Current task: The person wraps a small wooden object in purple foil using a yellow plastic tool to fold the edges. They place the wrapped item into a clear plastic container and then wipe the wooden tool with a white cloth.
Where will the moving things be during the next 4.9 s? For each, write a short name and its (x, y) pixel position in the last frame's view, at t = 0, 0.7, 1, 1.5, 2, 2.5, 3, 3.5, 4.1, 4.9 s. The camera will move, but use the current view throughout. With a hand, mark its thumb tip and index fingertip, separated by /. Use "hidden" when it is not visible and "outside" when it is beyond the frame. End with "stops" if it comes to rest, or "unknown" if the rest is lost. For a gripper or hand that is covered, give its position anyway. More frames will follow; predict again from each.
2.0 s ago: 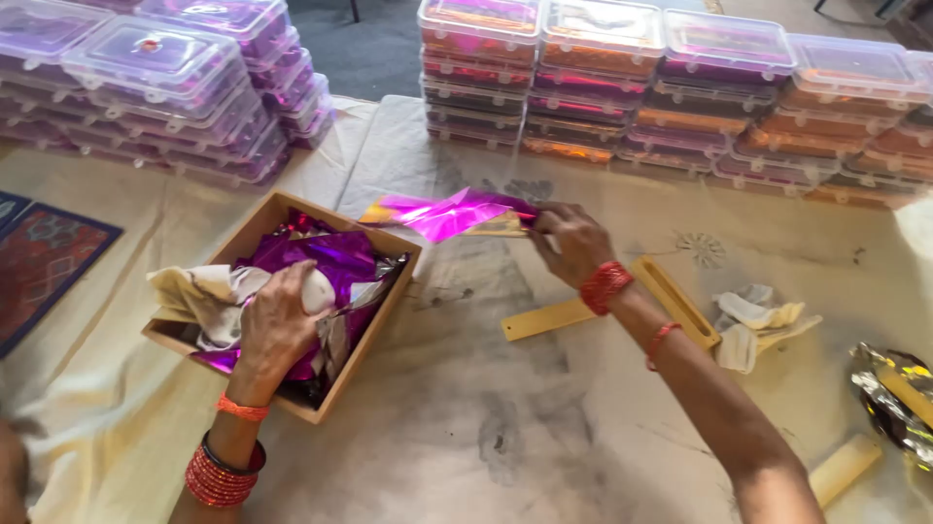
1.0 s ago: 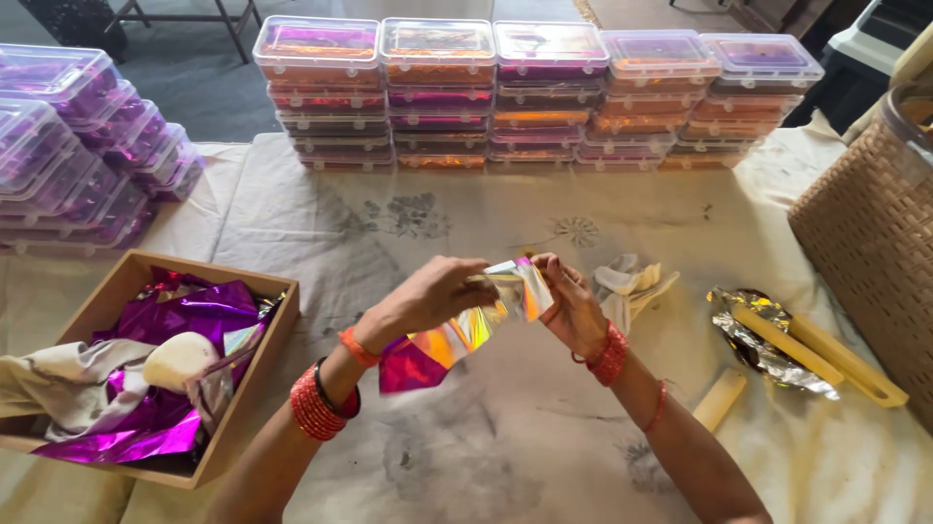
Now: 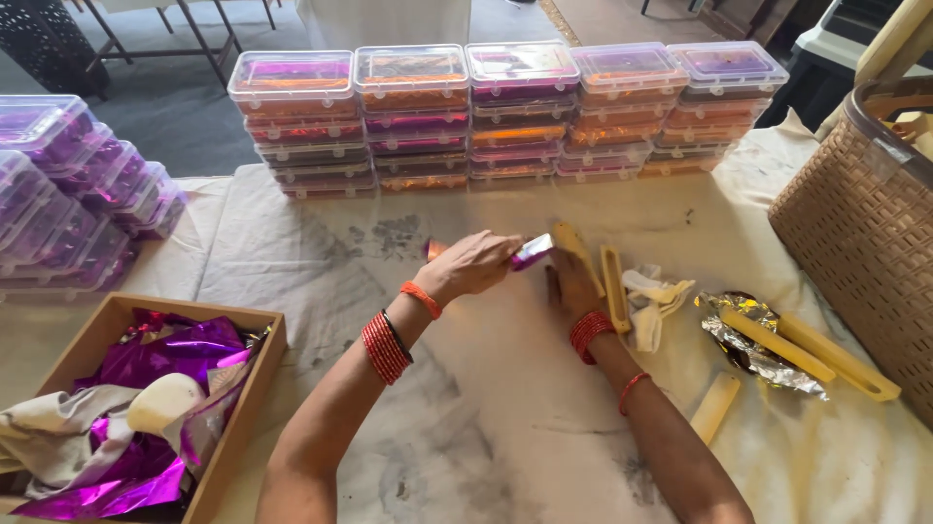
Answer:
purple and silver foil sheet: (522, 253) (500, 331) (503, 338) (496, 309) (497, 327) (486, 350) (485, 354) (481, 365) (478, 369) (475, 356)
yellow slotted wooden piece: (573, 253) (575, 255) (575, 255) (575, 255) (575, 255) (575, 255) (515, 234) (464, 291) (455, 305) (462, 304)
left hand: (506, 259)/(526, 244) (492, 345)/(500, 327) (476, 317)/(480, 296) (473, 272)/(487, 261) (476, 290)/(478, 279) (477, 340)/(464, 304) (477, 343)/(463, 309) (474, 348)/(434, 287) (473, 348)/(434, 272) (438, 335)/(421, 274)
right hand: (555, 281)/(550, 262) (513, 303)/(506, 285) (522, 286)/(516, 281) (490, 395)/(484, 378) (509, 453)/(476, 406) (542, 324)/(529, 299) (530, 256)/(530, 222) (486, 305)/(476, 262) (472, 313)/(462, 293) (489, 316)/(483, 289)

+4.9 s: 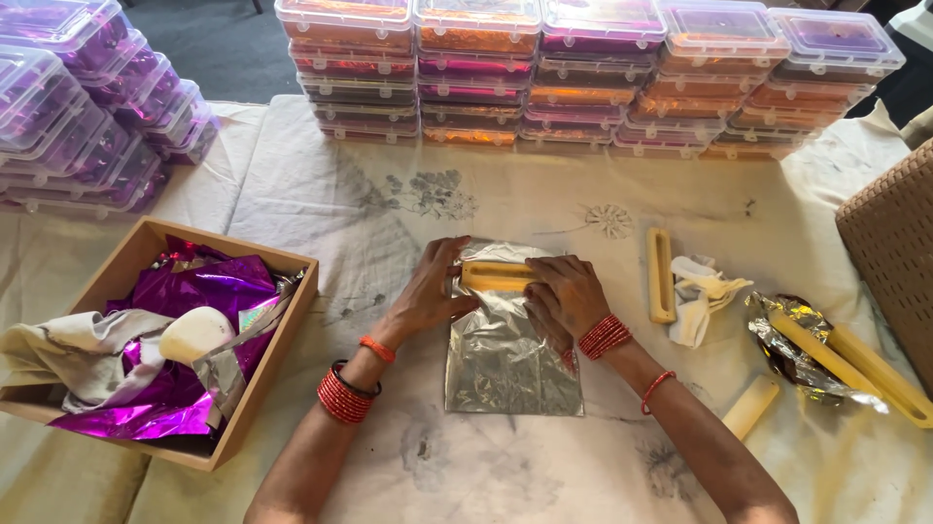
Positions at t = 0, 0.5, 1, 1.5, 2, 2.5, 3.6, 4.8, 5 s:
yellow slotted wooden piece: (660, 275) (660, 275) (658, 272) (561, 239) (494, 263) (506, 266) (508, 267) (516, 269) (516, 269)
left hand: (477, 304)/(468, 238) (480, 307)/(478, 252) (479, 298)/(472, 252) (463, 269)/(467, 248) (460, 279)/(463, 244) (467, 284)/(465, 245) (471, 289)/(468, 246) (467, 298)/(461, 249) (466, 297)/(460, 248)
right hand: (532, 292)/(529, 262) (600, 257)/(601, 235) (653, 280)/(669, 257) (564, 254)/(570, 240) (516, 281)/(508, 246) (540, 289)/(533, 246) (540, 286)/(535, 251) (596, 257)/(589, 228) (594, 271)/(585, 242)

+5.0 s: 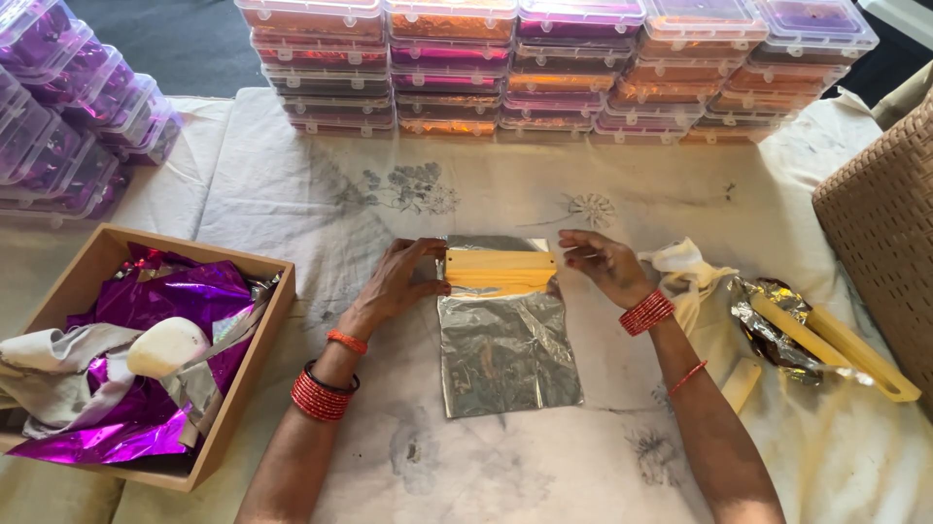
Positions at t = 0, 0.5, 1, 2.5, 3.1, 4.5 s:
left hand: (449, 291)/(441, 241) (451, 287)/(444, 252) (433, 269)/(437, 236) (457, 242)/(451, 237) (457, 240)/(452, 236) (460, 279)/(452, 271)
right hand: (577, 260)/(566, 231) (559, 279)/(548, 247) (562, 277)/(552, 243) (511, 287)/(494, 251) (518, 253)/(512, 220) (537, 284)/(533, 266)

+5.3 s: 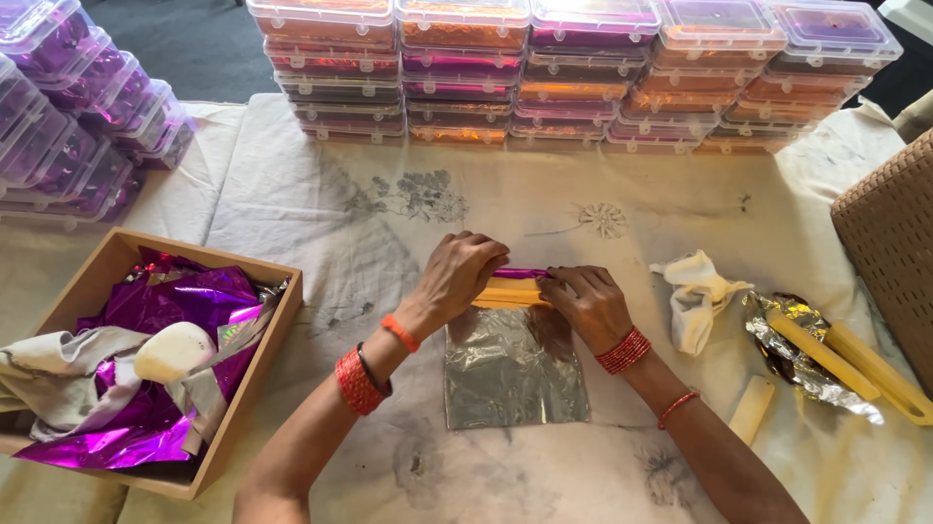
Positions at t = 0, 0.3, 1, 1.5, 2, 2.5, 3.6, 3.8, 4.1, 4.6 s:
purple and silver foil sheet: (515, 349) (515, 350) (513, 350) (517, 351) (524, 339) (513, 349) (515, 348) (522, 342) (521, 326) (522, 332)
yellow slotted wooden piece: (509, 297) (519, 297) (523, 300) (528, 300) (488, 300) (491, 298) (507, 296) (507, 296) (511, 289) (530, 289)
yellow slotted wooden piece: (510, 285) (521, 287) (525, 289) (525, 291) (489, 290) (491, 288) (510, 286) (510, 286) (519, 282) (531, 282)
left hand: (504, 260)/(504, 255) (494, 300)/(504, 282) (491, 307)/(508, 277) (494, 306)/(507, 281) (512, 254)/(506, 243) (500, 280)/(496, 270) (500, 289)/(495, 268) (500, 289)/(497, 268) (503, 283)/(508, 256) (511, 289)/(502, 278)
right hand: (547, 299)/(544, 284) (550, 299)/(545, 283) (550, 306)/(546, 284) (534, 297)/(521, 275) (530, 308)/(525, 285) (528, 306)/(525, 282) (559, 296)/(551, 267) (556, 299)/(550, 275) (558, 298)/(555, 277) (555, 296)/(553, 266)

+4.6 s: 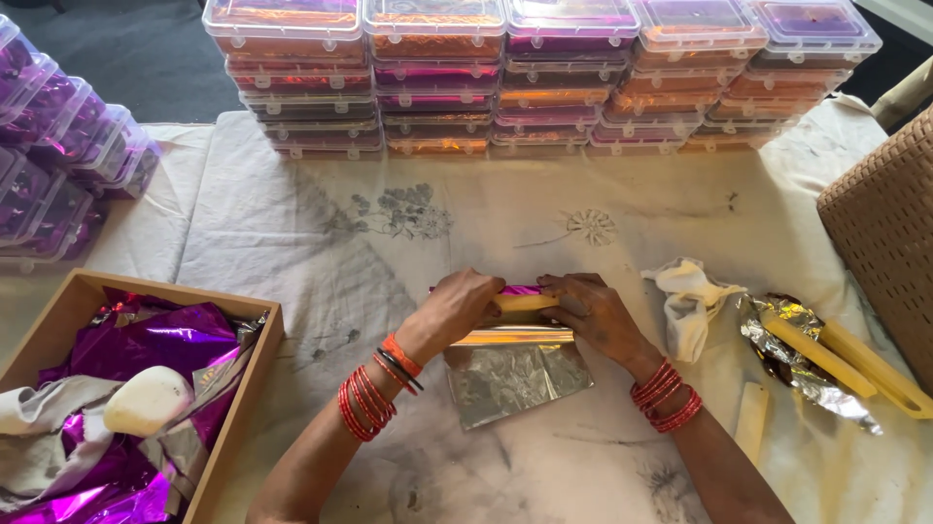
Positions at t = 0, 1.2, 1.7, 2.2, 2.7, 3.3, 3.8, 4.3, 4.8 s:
purple and silver foil sheet: (515, 354) (506, 351) (505, 353) (502, 361) (504, 373) (505, 376) stops
yellow slotted wooden piece: (520, 307) (493, 311) (493, 314) (504, 317) (499, 318) (502, 335) (528, 341) (525, 343) hidden
yellow slotted wooden piece: (520, 300) (496, 303) (498, 307) (507, 308) (502, 311) (507, 327) hidden hidden hidden
left hand: (500, 309)/(491, 298) (500, 289)/(495, 280) (497, 308)/(487, 286) (502, 310)/(498, 280) (495, 311)/(498, 285) (497, 328)/(495, 305) (501, 339)/(501, 310) (498, 342)/(498, 311) (500, 348)/(498, 308)
right hand: (547, 314)/(542, 283) (545, 322)/(546, 302) (547, 322)/(543, 302) (506, 451)/(487, 389) (518, 508)/(490, 450) (516, 508)/(489, 448) outside/(498, 472) (540, 363)/(527, 328) (530, 349)/(522, 311)

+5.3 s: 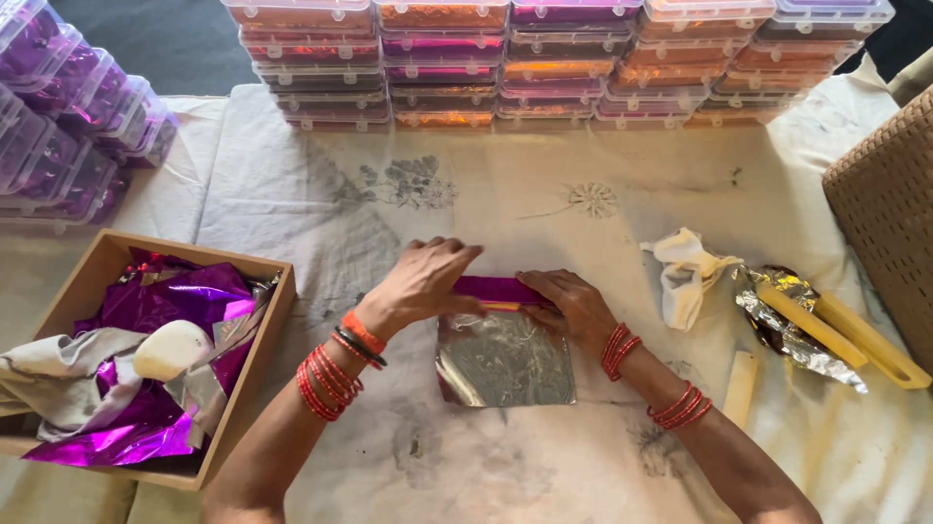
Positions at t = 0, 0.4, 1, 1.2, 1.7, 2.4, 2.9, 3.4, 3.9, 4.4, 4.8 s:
purple and silver foil sheet: (504, 341) (502, 344) (505, 343) (509, 341) (504, 340) (491, 330) (495, 337) (509, 343) (512, 318) (512, 328) (503, 330)
left hand: (483, 317)/(478, 249) (487, 311)/(481, 281) (486, 322)/(477, 283) (492, 323)/(481, 283) (485, 322)/(473, 286) (488, 310)/(479, 283) (486, 320)/(475, 298) (490, 341)/(480, 306) (488, 319)/(485, 288) (488, 329)/(487, 304) (477, 341)/(488, 306)
right hand: (528, 310)/(521, 274) (526, 314)/(521, 279) (531, 314)/(522, 283) (539, 311)/(534, 279) (561, 292)/(554, 267) (527, 318)/(515, 291) (527, 331)/(519, 299) (542, 332)/(526, 290) (539, 321)/(530, 286) (538, 318)/(536, 300) (538, 341)/(534, 326)

